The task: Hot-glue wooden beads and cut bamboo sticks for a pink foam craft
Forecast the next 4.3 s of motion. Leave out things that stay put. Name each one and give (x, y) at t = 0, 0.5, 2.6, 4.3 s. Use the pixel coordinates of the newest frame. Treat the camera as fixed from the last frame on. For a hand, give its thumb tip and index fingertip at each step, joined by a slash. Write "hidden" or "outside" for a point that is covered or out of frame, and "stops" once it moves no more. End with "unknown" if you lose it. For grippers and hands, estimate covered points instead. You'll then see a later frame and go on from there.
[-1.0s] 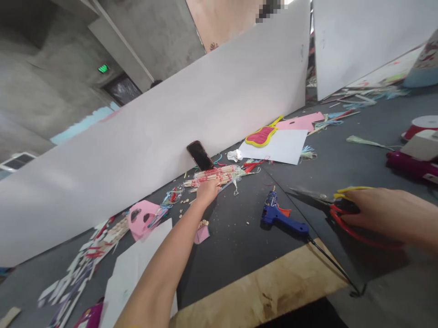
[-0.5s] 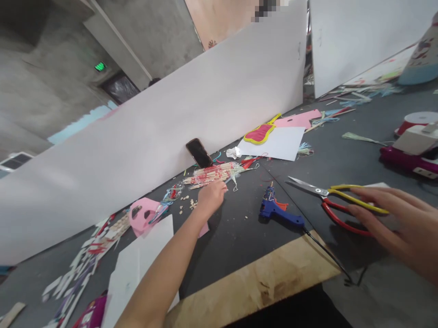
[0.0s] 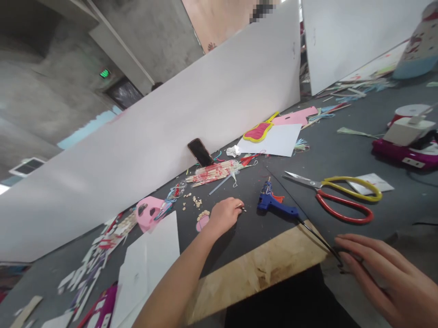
thin bamboo stick: (242, 209) hidden (175, 278) hidden
left hand: (241, 208)/(244, 208) (235, 207)/(238, 208) (155, 277)/(195, 251) (211, 241)/(229, 237)
right hand: (347, 264)/(335, 244) (326, 313)/(287, 259) (158, 303)/(185, 296) (194, 230)/(201, 236)

